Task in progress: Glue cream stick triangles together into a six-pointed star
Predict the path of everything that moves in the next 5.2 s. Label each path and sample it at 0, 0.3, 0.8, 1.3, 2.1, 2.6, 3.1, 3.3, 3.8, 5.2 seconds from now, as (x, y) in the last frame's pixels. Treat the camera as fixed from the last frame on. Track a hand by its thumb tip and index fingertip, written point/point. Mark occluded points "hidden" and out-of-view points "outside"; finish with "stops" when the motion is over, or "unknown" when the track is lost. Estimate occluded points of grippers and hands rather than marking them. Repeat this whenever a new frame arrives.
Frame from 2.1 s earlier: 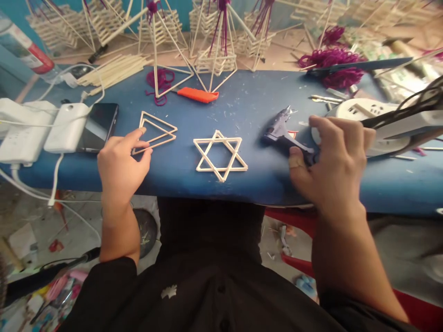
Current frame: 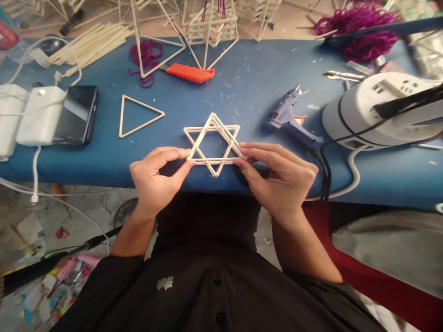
cream stick six-pointed star: (214, 145) (213, 146) (213, 146) (213, 145) (214, 147) (201, 145) (201, 145) (200, 148) stops
cream stick triangle: (214, 145) (213, 146) (214, 146) (213, 145) (214, 147) (199, 144) (199, 144) (198, 147) (197, 147) (199, 151)
left hand: (193, 159)/(190, 155) (192, 158)/(189, 156) (191, 159)/(190, 157) (190, 160)/(191, 163) (190, 163)/(190, 162) (163, 151)/(159, 145) (184, 172)/(169, 165) (179, 169)/(177, 168) (178, 169)/(178, 166) (183, 163)/(185, 141)
right hand: (236, 159)/(238, 153) (235, 162)/(238, 154) (234, 162)/(237, 155) (239, 163)/(236, 155) (239, 164)/(242, 155) (238, 160)/(238, 158) (232, 164)/(230, 163) (231, 156)/(226, 149) (229, 156)/(224, 152) (220, 162)/(209, 144)

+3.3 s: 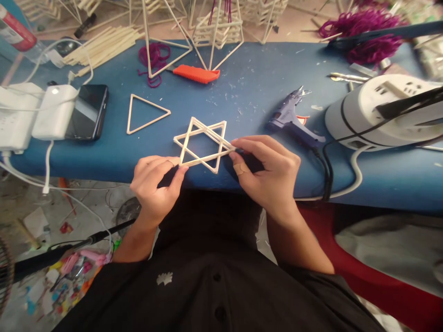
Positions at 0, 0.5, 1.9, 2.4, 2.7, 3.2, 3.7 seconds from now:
left hand: (184, 165)/(181, 164) (182, 165)/(183, 161) (188, 159)/(190, 138) (181, 167)/(171, 133) (180, 159)/(177, 160) (181, 157)/(180, 153) (181, 150)/(182, 150)
right hand: (234, 153)/(230, 146) (232, 153)/(227, 149) (223, 159)/(213, 142) (230, 165)/(233, 129) (234, 158)/(234, 152) (235, 148)/(235, 138) (233, 152)/(239, 136)

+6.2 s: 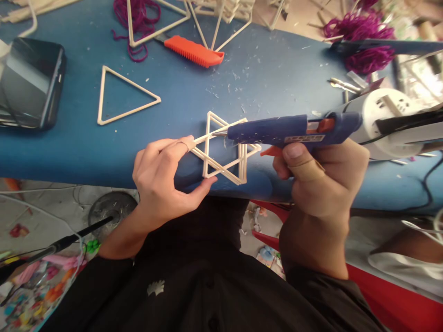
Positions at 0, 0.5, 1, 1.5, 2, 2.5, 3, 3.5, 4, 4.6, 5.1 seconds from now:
blue hot glue gun: hidden hidden (280, 133) (276, 132) (273, 131) (274, 131) (348, 188) (419, 243) (404, 235) (386, 152) (350, 154)
left hand: (212, 173)/(205, 141) (209, 174)/(198, 144) (212, 173)/(197, 144) (211, 172)/(200, 143) (211, 172)/(194, 145) (213, 172)/(193, 145) (248, 125)/(267, 100) (363, 67)/(376, 79) (352, 41)/(398, 37) unknown

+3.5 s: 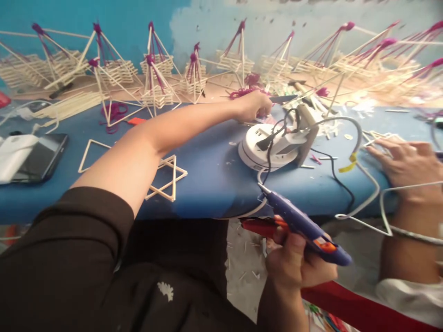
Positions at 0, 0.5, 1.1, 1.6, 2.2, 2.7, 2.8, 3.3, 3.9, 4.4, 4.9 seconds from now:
blue hot glue gun: (305, 229) (299, 225) (215, 166) (198, 169) (195, 172) (197, 171) (198, 172) (179, 187) (173, 195) (179, 218) (186, 213)
long translucent glue stick: hidden hidden outside hidden hidden hidden hidden (357, 33) hidden hidden hidden
left hand: (253, 117)/(260, 123) (236, 108)/(255, 103) (178, 148)/(188, 121) (163, 183)/(162, 168) (158, 175)/(163, 186) (162, 179)/(168, 186) (166, 179)/(170, 184) (167, 184)/(175, 187) (190, 272)/(210, 225) (203, 288)/(213, 257) (203, 279)/(212, 257)
right hand: (287, 230)/(275, 228) (284, 229)/(279, 222) (209, 177)/(219, 157) (189, 180)/(205, 171) (186, 180)/(204, 178) (186, 179)/(203, 176) (186, 178)/(202, 175) (181, 185)/(199, 185) (174, 223)/(171, 202) (255, 304)/(261, 262) (222, 280)/(230, 253)

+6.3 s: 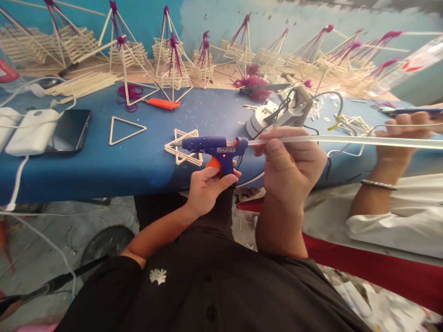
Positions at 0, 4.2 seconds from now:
blue hot glue gun: (217, 148) (222, 119)
cream stick six-pointed star: (184, 148) (173, 138)
long translucent glue stick: (343, 139) (238, 105)
left hand: (240, 176)/(237, 172) (184, 166)/(170, 137)
right hand: (268, 140)/(261, 139) (217, 127)/(221, 128)

